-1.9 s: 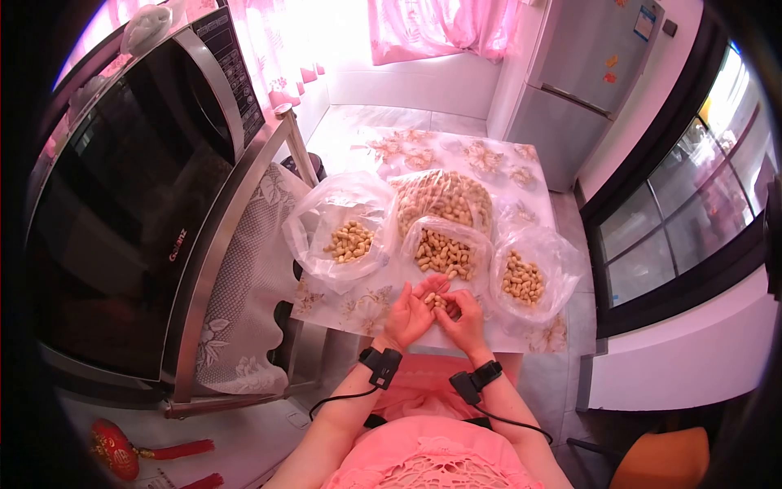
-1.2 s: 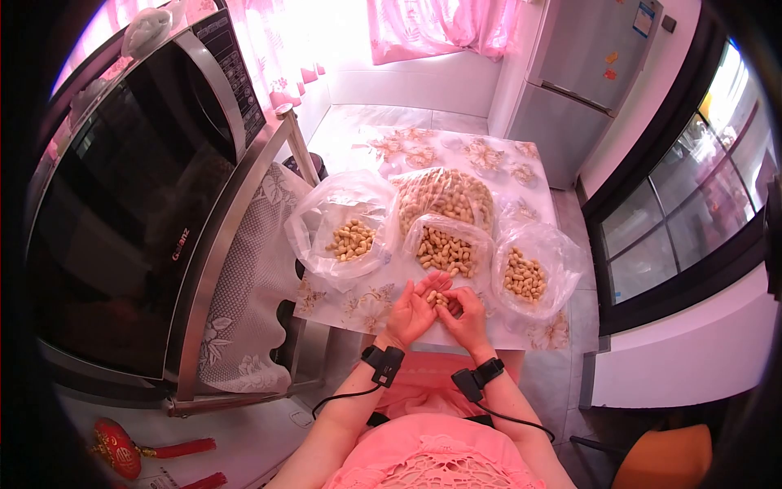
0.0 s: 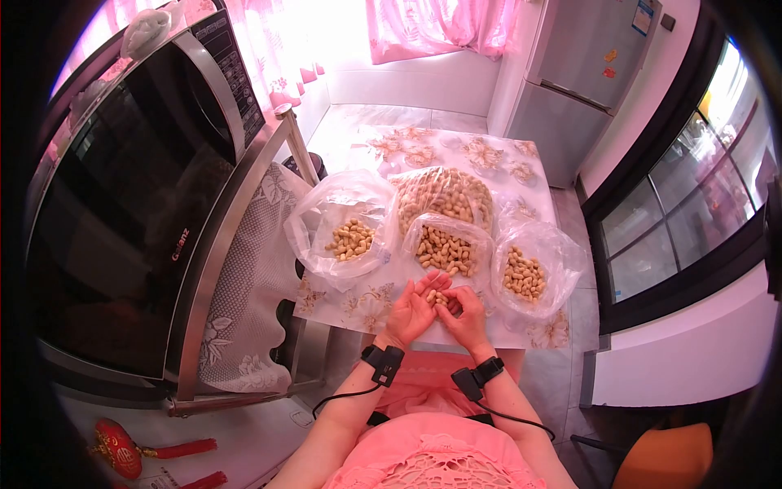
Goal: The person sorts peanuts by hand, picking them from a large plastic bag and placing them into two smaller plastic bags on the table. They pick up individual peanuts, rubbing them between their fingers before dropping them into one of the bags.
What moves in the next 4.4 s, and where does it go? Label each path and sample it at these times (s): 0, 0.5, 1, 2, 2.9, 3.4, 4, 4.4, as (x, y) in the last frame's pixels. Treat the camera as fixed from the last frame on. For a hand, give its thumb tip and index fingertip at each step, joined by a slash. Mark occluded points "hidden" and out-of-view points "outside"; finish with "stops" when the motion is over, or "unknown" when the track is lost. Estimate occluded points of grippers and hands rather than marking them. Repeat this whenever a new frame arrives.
small handful of peanuts: hidden (436, 296) (435, 297) (353, 244) hidden hidden hidden hidden
right hand: (439, 306)/(444, 295) (442, 304)/(448, 292) (443, 302)/(450, 292) (448, 299)/(458, 291) stops

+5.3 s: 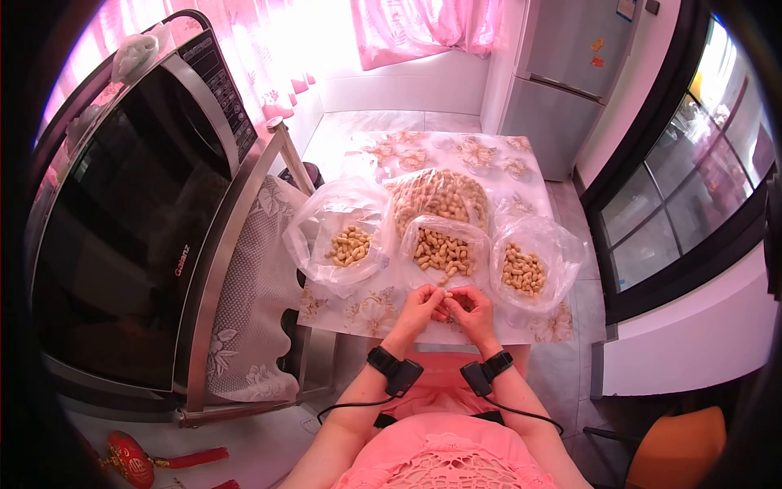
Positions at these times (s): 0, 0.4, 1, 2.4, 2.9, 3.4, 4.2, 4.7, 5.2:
left hand: (441, 289)/(447, 296) (442, 290)/(448, 296) (442, 289)/(446, 297) (439, 287)/(447, 296) (445, 296)/(444, 293) (440, 293)/(440, 292) (441, 284)/(443, 275) (445, 290)/(444, 288) (443, 293)/(443, 287)

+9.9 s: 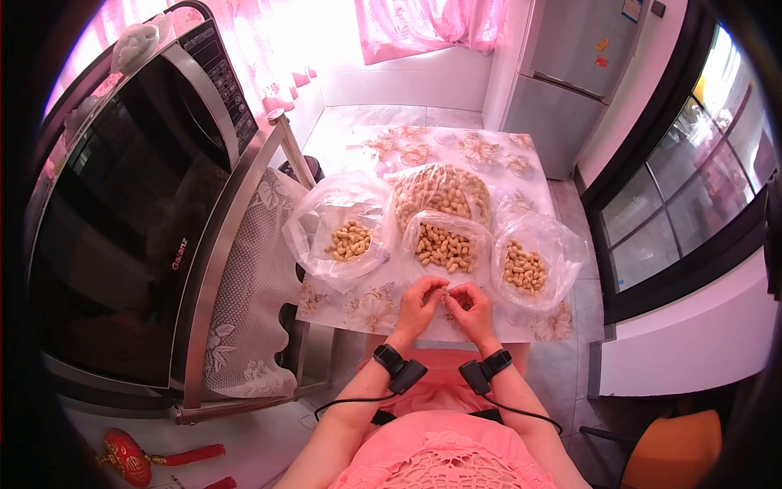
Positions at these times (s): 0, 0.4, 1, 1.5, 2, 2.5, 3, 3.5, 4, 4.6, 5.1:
large handful of peanuts: hidden hidden hidden hidden hidden hidden hidden (434, 258) (428, 266) (423, 271) (424, 277)
left hand: (440, 291)/(444, 285) (442, 293)/(446, 283) (438, 290)/(441, 277) (401, 253)/(397, 243) (384, 275)/(372, 260) (424, 276)/(421, 255) (455, 267)/(451, 244) (450, 260)/(446, 256) (426, 241)/(434, 244) (417, 250)/(425, 247) (420, 257)/(429, 251)

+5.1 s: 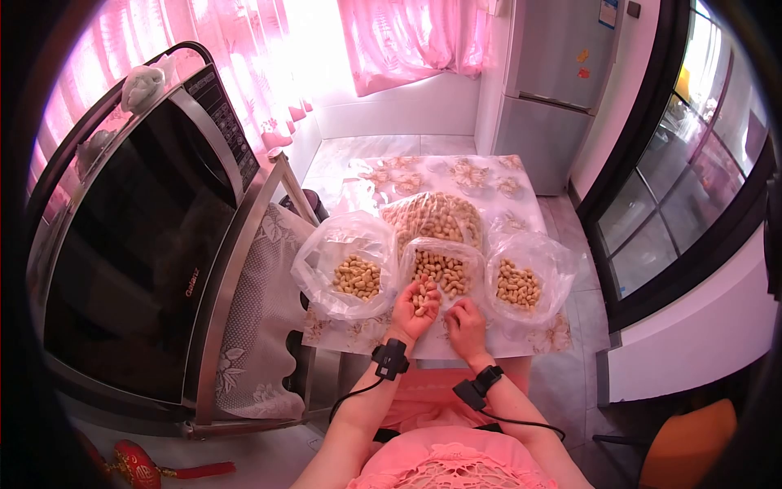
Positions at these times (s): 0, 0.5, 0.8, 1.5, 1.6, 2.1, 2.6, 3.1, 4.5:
large handful of peanuts: (422, 300) (421, 309) (415, 316) (418, 313) (418, 313) (419, 311) (418, 314) (423, 311) (424, 318)
left hand: (417, 281)/(424, 275) (416, 290)/(421, 291) (411, 298)/(417, 300) (412, 297)/(419, 296) (412, 297)/(419, 296) (413, 296)/(420, 296) (411, 296)/(420, 295) (416, 296)/(427, 291) (418, 298)/(422, 306)
right hand: (449, 315)/(452, 314) (445, 303)/(443, 291) (426, 274)/(427, 246) (439, 301)/(434, 279) (445, 303)/(442, 281) (430, 290)/(422, 277) (449, 300)/(444, 291) (452, 308)/(454, 302) (447, 309)/(450, 315)

